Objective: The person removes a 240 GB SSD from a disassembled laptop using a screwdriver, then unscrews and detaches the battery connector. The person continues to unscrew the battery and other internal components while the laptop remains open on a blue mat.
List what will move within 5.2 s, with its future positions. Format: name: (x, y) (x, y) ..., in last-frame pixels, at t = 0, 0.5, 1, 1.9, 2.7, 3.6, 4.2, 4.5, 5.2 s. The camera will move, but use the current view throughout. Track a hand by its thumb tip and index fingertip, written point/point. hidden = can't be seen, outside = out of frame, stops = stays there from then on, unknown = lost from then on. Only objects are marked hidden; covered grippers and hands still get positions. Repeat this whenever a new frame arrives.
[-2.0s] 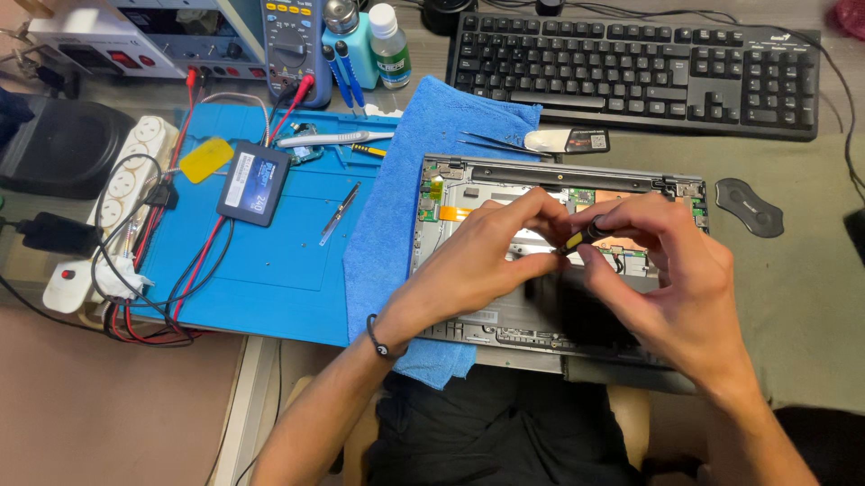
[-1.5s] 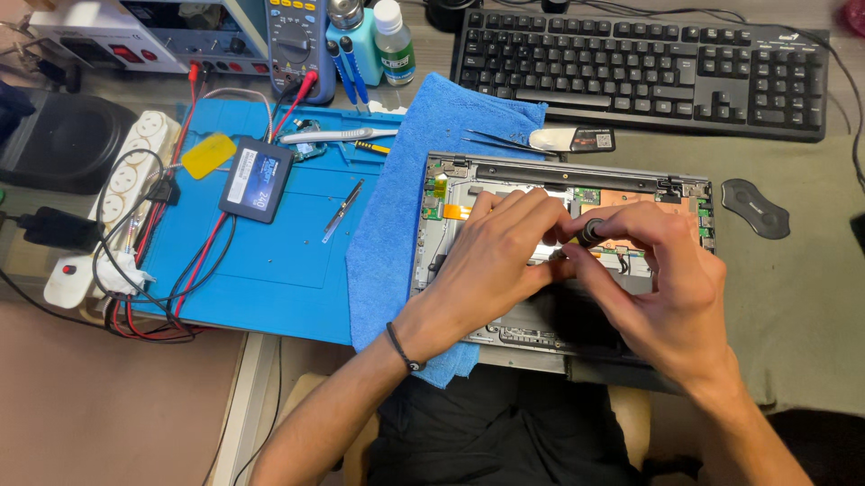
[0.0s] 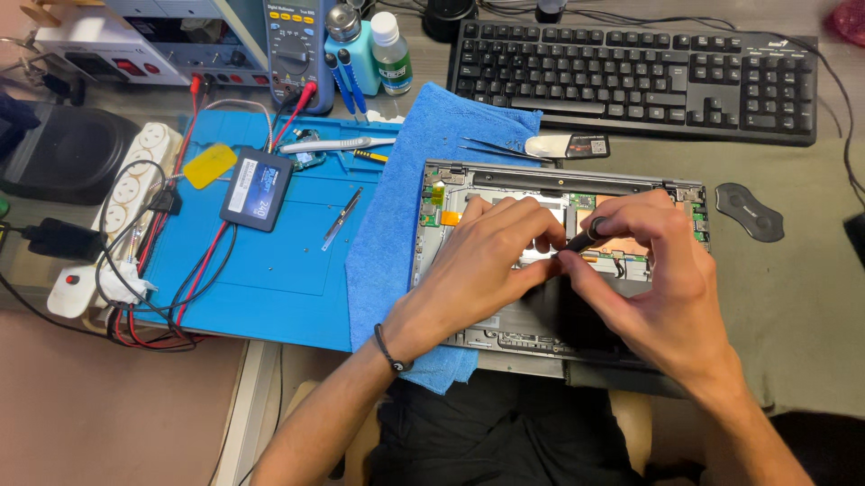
black and yellow precision screwdriver: (580, 242) (588, 238) (656, 217) (690, 210) (674, 216) (514, 281) (424, 256) (423, 256) (412, 263)
left hand: (562, 260)/(554, 250) (534, 250)/(540, 242) (549, 267)/(539, 265) (427, 148)/(421, 167) (399, 173)/(399, 177) (437, 240)/(442, 233) (402, 267)/(416, 261) (406, 272)/(419, 261) (404, 272)/(415, 255)
right hand: (569, 257)/(613, 233) (589, 244)/(649, 213) (658, 216)/(753, 194) (693, 212)/(785, 192) (679, 216)/(757, 197) (517, 299)/(566, 277) (431, 269)/(444, 245) (429, 266)/(440, 243) (415, 281)/(409, 258)

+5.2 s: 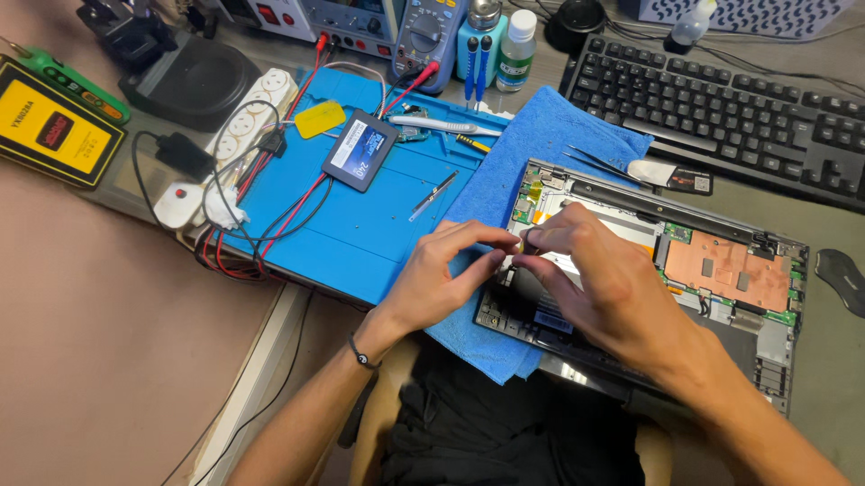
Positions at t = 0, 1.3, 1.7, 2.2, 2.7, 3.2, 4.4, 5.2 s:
black and yellow precision screwdriver: (520, 247) (542, 232) (539, 234) (539, 237) (535, 239) (538, 235) (539, 237) (586, 240)
left hand: (503, 256)/(518, 242) (561, 255)/(533, 232) (534, 256)/(547, 227) (530, 254)/(553, 223) (547, 263)/(544, 233) (537, 256)/(544, 230) (528, 257)/(538, 239) (514, 264)/(511, 263)
right hand: (523, 265)/(532, 239) (571, 244)/(556, 217) (559, 246)/(555, 221) (576, 242)/(556, 226) (574, 242)/(547, 226) (584, 240)/(554, 221) (562, 245)/(554, 222) (594, 248)/(639, 226)

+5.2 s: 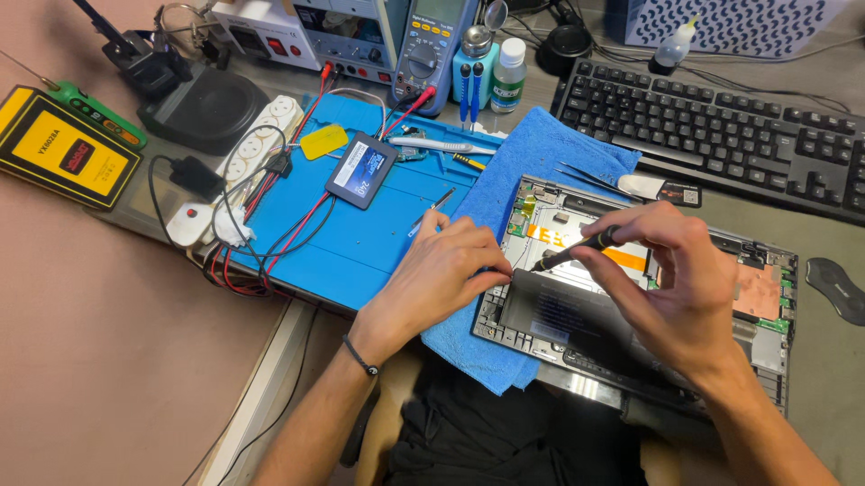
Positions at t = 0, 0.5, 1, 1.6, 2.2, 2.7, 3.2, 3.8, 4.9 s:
black and yellow precision screwdriver: (573, 251) (681, 285) (715, 325) (613, 340) (603, 341) (599, 344) (605, 335) (600, 341) (581, 349)
left hand: (509, 277)/(507, 277) (504, 225)/(503, 222) (502, 211)/(514, 208) (515, 350)/(525, 314) (518, 351)/(525, 316) (519, 351)/(524, 317) (519, 349)/(526, 316) (518, 350)/(526, 315) (563, 357)/(560, 342)
right hand: (581, 259)/(621, 237) (693, 293)/(770, 278) (734, 335)/(810, 328) (619, 352)/(673, 344) (608, 350)/(661, 344) (604, 350)/(653, 344) (604, 332)/(666, 325) (596, 344)/(656, 339) (561, 350)/(612, 359)

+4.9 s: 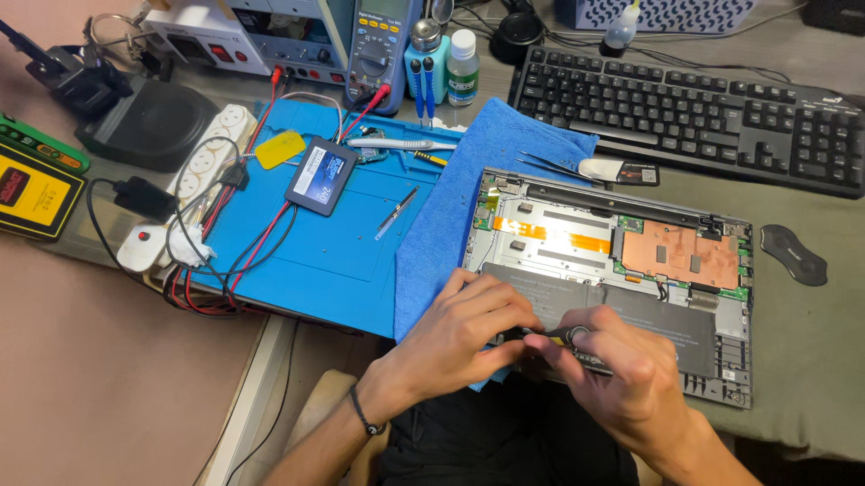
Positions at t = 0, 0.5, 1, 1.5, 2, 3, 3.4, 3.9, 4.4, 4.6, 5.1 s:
black and yellow precision screwdriver: (551, 337) (551, 333) (544, 331) (544, 331) (547, 333) (546, 332) (549, 337) (562, 330) (551, 327) (558, 326) (575, 319)
left hand: (536, 346)/(531, 332) (537, 343)/(549, 326) (538, 346)/(550, 327) (550, 346)/(532, 326) (536, 344)/(533, 331) (537, 341)/(557, 328) (554, 356)/(552, 330) (553, 347)/(547, 332) (547, 342)/(539, 323) (521, 336)/(526, 318) (531, 336)/(528, 329)
right hand: (533, 340)/(582, 344) (545, 342)/(567, 349) (557, 347)/(566, 331) (546, 351)/(562, 325) (541, 346)/(576, 334) (563, 350)/(566, 336) (572, 352)/(575, 345) (564, 346)/(596, 333) (557, 347)/(572, 320) (561, 339)/(585, 316) (584, 333)/(623, 311)

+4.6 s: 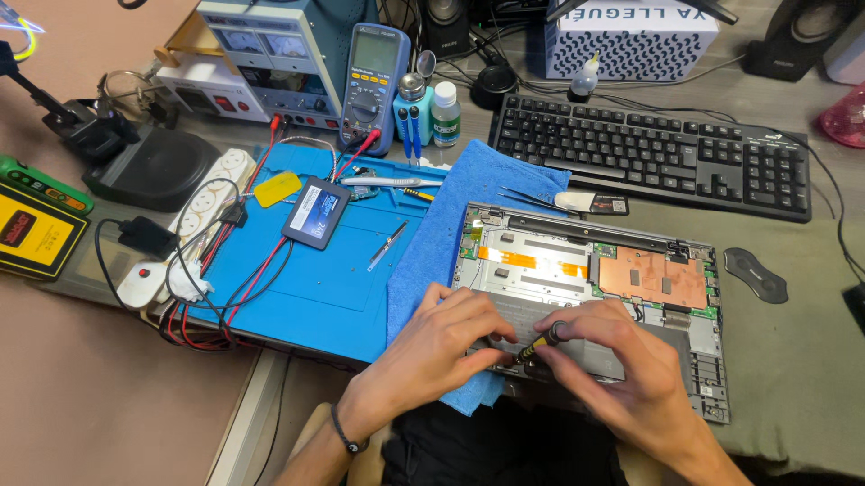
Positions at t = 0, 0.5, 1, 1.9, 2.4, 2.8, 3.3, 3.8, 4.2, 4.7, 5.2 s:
black and yellow precision screwdriver: (537, 344) (552, 337) (679, 303) (694, 379) (714, 384) (708, 387) (705, 385) (702, 382) (708, 393) (698, 371) (703, 371)
left hand: (506, 358)/(510, 340) (516, 358)/(513, 352) (442, 248)/(445, 240) (574, 383)/(584, 345) (565, 377)/(566, 333) (565, 377)/(567, 335) (556, 377)/(575, 332) (561, 387)/(573, 331) (560, 387)/(572, 331) (561, 385)/(571, 330) (548, 364)/(551, 325)
right hand: (540, 357)/(560, 333) (562, 351)/(594, 328) (697, 315)/(776, 299) (691, 391)/(757, 389) (724, 396)/(786, 394) (710, 394)/(769, 399) (704, 391)/(763, 398) (690, 388)/(760, 400) (686, 404)/(761, 416) (683, 396)/(749, 376) (703, 387)/(769, 376)

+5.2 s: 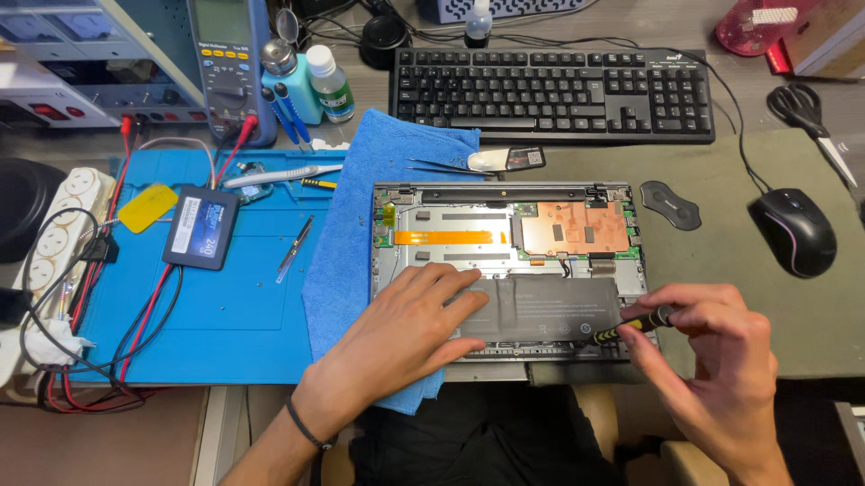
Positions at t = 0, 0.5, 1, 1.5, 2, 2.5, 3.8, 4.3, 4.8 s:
black and yellow precision screwdriver: (629, 327) (627, 329) (627, 331) (630, 331) (628, 333) (626, 339) (629, 333) (630, 333) (610, 299)
left hand: (482, 347)/(479, 305) (484, 348)/(462, 318) (488, 350)/(487, 304) (510, 367)/(521, 315) (507, 367)/(519, 316) (507, 367)/(519, 315) (508, 364)/(520, 315) (508, 365)/(520, 315) (502, 337)/(503, 287)
right hand: (630, 341)/(688, 323) (635, 346)/(686, 327) (632, 340)/(686, 330) (645, 344)/(689, 329) (637, 352)/(681, 333) (635, 361)/(678, 345) (639, 351)/(683, 337) (639, 352)/(688, 338) (629, 311)/(703, 300)

